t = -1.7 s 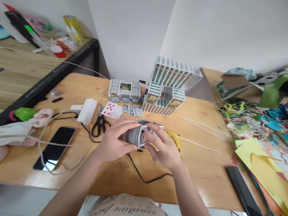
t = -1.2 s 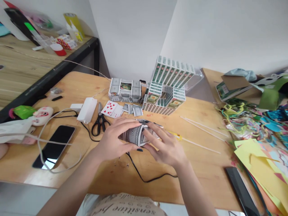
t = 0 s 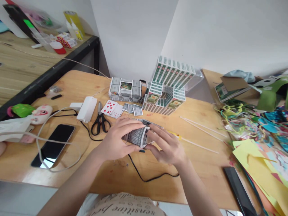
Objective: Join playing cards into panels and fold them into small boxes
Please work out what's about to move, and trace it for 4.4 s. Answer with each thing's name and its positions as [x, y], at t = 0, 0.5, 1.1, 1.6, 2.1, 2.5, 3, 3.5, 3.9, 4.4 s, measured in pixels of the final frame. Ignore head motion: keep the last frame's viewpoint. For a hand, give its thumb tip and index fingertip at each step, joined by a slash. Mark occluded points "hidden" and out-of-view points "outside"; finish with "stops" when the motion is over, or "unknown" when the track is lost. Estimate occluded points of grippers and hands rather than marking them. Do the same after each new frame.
grey patterned playing-card box: [138, 134] [137, 134] [139, 137] [133, 131] [134, 125] [134, 129] [134, 130] [134, 129] [135, 131] [135, 134]
left hand: [138, 144]/[145, 127] [138, 143]/[143, 126] [136, 148]/[141, 133] [129, 149]/[130, 133] [131, 136]/[131, 139] [131, 143]/[134, 128] [131, 139]/[137, 133] [126, 138]/[126, 120] [128, 141]/[125, 126] [136, 146]/[136, 129]
right hand: [148, 145]/[146, 132] [147, 144]/[144, 128] [146, 148]/[145, 130] [138, 146]/[136, 132] [140, 141]/[132, 132] [145, 141]/[142, 125] [146, 141]/[143, 126] [149, 140]/[149, 124] [151, 139]/[151, 125] [147, 141]/[141, 127]

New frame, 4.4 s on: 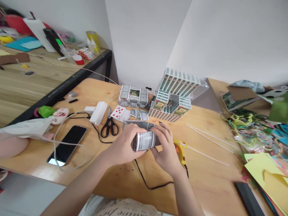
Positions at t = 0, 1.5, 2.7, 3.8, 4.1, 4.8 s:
yellow hot glue gun: [180, 148] [190, 142] [184, 134] [184, 135] [185, 134] [202, 139]
left hand: [144, 149]/[145, 133] [141, 141]/[139, 127] [144, 144]/[144, 130] [144, 144]/[145, 131] [144, 144]/[145, 131] [142, 144]/[143, 130]
right hand: [154, 145]/[150, 131] [185, 145]/[189, 147] [180, 143]/[189, 143] [180, 144]/[189, 144] [181, 144]/[189, 143] [193, 145]/[205, 149]

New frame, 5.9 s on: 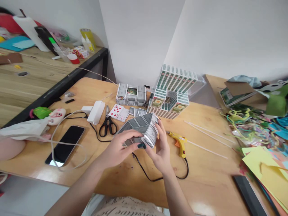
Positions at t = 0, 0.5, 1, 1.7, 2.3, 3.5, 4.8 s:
grey patterned playing-card box: [141, 128] [142, 129] [142, 129] [142, 129] [143, 128] [143, 129] [154, 128]
left hand: [139, 144]/[143, 138] [141, 144]/[143, 144] [143, 146]/[144, 148] [145, 146]/[143, 150] [146, 141]/[146, 143] [149, 146]/[158, 144] [156, 150]/[156, 149]

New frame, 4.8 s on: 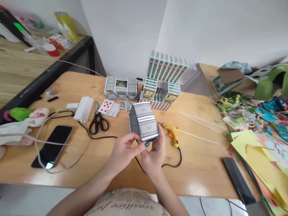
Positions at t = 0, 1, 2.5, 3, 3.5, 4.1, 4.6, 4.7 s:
grey patterned playing-card box: [144, 122] [144, 123] [143, 122] [143, 122] [143, 121] [140, 122] [134, 125] [134, 126]
left hand: [146, 144]/[146, 142] [145, 143]/[145, 144] [144, 143]/[142, 140] [143, 143]/[141, 142] [143, 142]/[142, 139] [139, 144]/[146, 140] [141, 146]/[149, 146] [141, 146]/[149, 145]
right hand: [140, 143]/[159, 126] [140, 142]/[158, 126] [139, 142]/[157, 125] [139, 142]/[156, 125] [138, 141]/[155, 125] [139, 142]/[153, 128] stops

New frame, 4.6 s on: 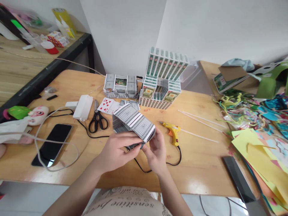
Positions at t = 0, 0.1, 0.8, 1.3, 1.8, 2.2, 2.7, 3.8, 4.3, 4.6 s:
grey patterned playing-card box: [134, 124] [133, 124] [133, 126] [132, 124] [125, 136] [123, 135] [124, 135] [129, 129] [125, 120] [121, 120]
left hand: [140, 144]/[148, 145] [140, 145]/[148, 144] [141, 144]/[148, 145] [138, 141]/[148, 138] [116, 130]/[115, 120] [113, 126]/[116, 123] [112, 125]/[116, 121] [117, 130]/[121, 120] [114, 126]/[112, 117] [110, 129]/[106, 116]
right hand: [140, 146]/[152, 127] [141, 146]/[151, 127] [141, 146]/[150, 127] [141, 142]/[151, 125] [144, 129]/[147, 124] [147, 128]/[148, 124] [151, 127]/[147, 123] [144, 130]/[142, 126] [137, 139]/[135, 132] [141, 132]/[140, 127]

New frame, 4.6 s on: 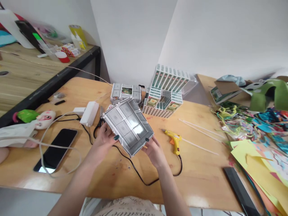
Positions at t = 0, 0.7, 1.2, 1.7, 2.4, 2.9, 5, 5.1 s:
grey patterned playing-card box: [128, 127] [133, 129] [133, 128] [140, 138] [146, 128] [145, 127] [147, 130] [147, 130]
yellow hot glue gun: [175, 139] [175, 138] [175, 138] [180, 130] stops
red hearts playing card: [109, 109] [109, 109] [109, 109] [109, 109] [109, 109] [113, 109] [166, 140] [167, 141]
left hand: [119, 135]/[114, 122] [121, 131]/[114, 127] [121, 131]/[114, 127] [127, 139]/[120, 135] [125, 135]/[124, 134] [115, 115]/[115, 109] [129, 127]/[130, 119] [129, 128]/[130, 119]
right hand: [147, 139]/[145, 134] [176, 150]/[178, 148] [175, 151]/[175, 150] [181, 136]/[184, 138] [156, 142]/[154, 141] [158, 141]/[156, 140] unknown

